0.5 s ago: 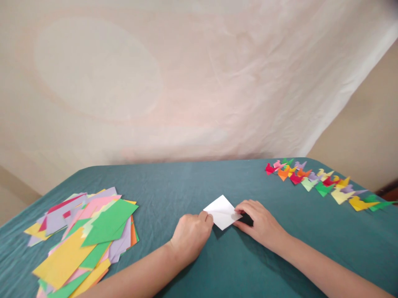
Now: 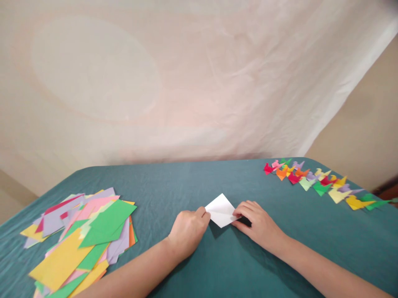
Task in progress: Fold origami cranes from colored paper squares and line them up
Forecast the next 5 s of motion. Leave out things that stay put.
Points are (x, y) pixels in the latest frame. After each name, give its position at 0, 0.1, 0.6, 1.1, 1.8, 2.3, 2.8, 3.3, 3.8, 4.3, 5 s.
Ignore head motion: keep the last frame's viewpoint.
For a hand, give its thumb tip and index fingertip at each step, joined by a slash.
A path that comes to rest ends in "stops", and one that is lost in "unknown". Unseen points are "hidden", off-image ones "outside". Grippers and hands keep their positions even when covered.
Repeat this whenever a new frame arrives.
left hand: (203, 222)/(204, 224) (204, 220)/(205, 222) (207, 211)/(209, 214) (206, 208)/(207, 208) (203, 213)/(208, 205) (205, 214)/(210, 207) (202, 216)/(208, 214) (202, 218)/(206, 216) (204, 218)/(211, 214) stops
right hand: (234, 221)/(235, 219) (234, 220)/(235, 219) (237, 212)/(236, 217) (234, 209)/(235, 215) (233, 208)/(236, 214) (234, 209)/(236, 214) (233, 209)/(235, 214) (233, 209)/(235, 213) (233, 209)/(235, 212) (235, 210)/(235, 212) (233, 213)/(223, 211)

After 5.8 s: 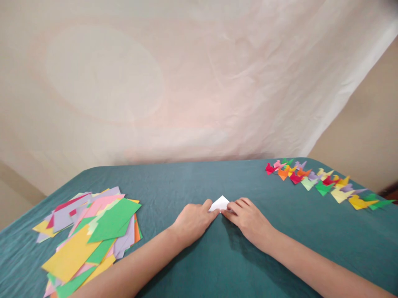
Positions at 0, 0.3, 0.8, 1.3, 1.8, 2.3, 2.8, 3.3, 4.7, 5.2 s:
white origami paper square: (221, 204) (222, 204) (224, 206) (222, 205) (221, 205) (221, 206) (220, 206) (226, 207) (226, 209) (224, 212)
left hand: (210, 218)/(218, 212) (208, 221)/(219, 212) (207, 221)/(221, 212) (209, 221)/(221, 212) (208, 220)/(217, 214) (200, 219)/(203, 221) (211, 213)/(207, 207) (211, 214)/(209, 214) (210, 213)/(217, 214) (211, 216)/(217, 215)
right hand: (229, 217)/(222, 213) (232, 218)/(227, 216) (248, 217)/(249, 227) (234, 218)/(226, 214) (233, 219)/(225, 214) (233, 219)/(225, 214) (236, 218)/(225, 215) (236, 214)/(233, 201) (243, 211)/(229, 205) (238, 213)/(228, 214)

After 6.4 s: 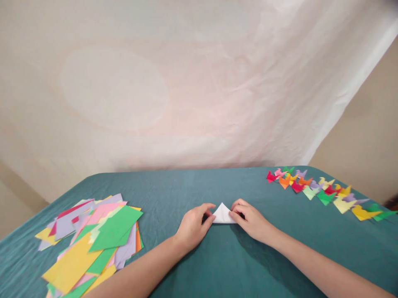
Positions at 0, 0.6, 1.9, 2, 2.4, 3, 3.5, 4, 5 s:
left hand: (214, 217)/(217, 209) (230, 248)/(232, 220) unknown
right hand: (231, 212)/(235, 221) (231, 211)/(236, 220) (234, 214)/(231, 212) (232, 215)/(225, 211) (230, 215)/(222, 211) (229, 216)/(222, 211) (231, 220)/(225, 216) (236, 226)/(225, 225) (236, 227)/(225, 227)

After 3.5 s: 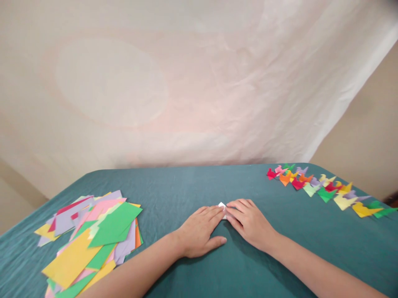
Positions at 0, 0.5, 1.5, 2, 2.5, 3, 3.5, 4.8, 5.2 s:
right hand: (230, 216)/(224, 213) (236, 223)/(225, 222) (235, 223)/(225, 223) (233, 225)/(226, 223) (245, 222)/(245, 230) (251, 219)/(248, 225) (237, 224)/(229, 220) (241, 224)/(241, 229) (241, 224)/(240, 229)

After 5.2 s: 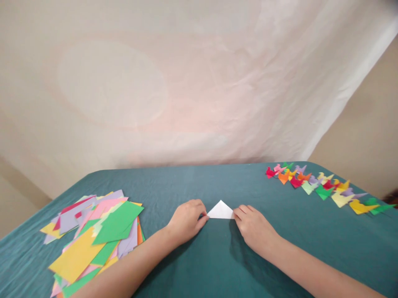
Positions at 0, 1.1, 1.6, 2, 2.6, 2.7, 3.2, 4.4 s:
white origami paper square: (221, 211) (224, 210) (228, 209) stops
left hand: (209, 218)/(208, 219) (223, 219)/(220, 203) (223, 215)/(224, 209) (223, 207)/(226, 208) (221, 208)/(230, 208) (222, 207)/(228, 205) (225, 207)/(227, 210) (226, 209)/(230, 210)
right hand: (240, 221)/(239, 226) (231, 217)/(232, 208) (231, 215)/(230, 207) (234, 210)/(228, 211) (240, 209)/(230, 201) (238, 209)/(229, 202) (237, 209)/(237, 203) (237, 212)/(230, 207)

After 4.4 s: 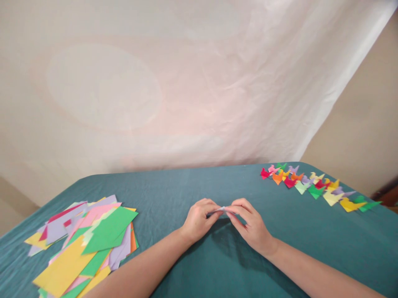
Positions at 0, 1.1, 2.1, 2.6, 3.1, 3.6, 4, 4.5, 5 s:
left hand: (221, 212)/(226, 213) (222, 214)/(227, 203) (210, 209)/(217, 210) (221, 222)/(217, 214) (218, 222)/(217, 227) (212, 210)/(212, 211) (218, 222)/(222, 213) unknown
right hand: (233, 215)/(225, 210) (230, 217)/(222, 216) (231, 216)/(220, 213) (230, 216)/(222, 217) (229, 217)/(226, 221) (229, 209)/(227, 213) (228, 210)/(227, 215) (229, 211)/(228, 213) (228, 211)/(226, 211)

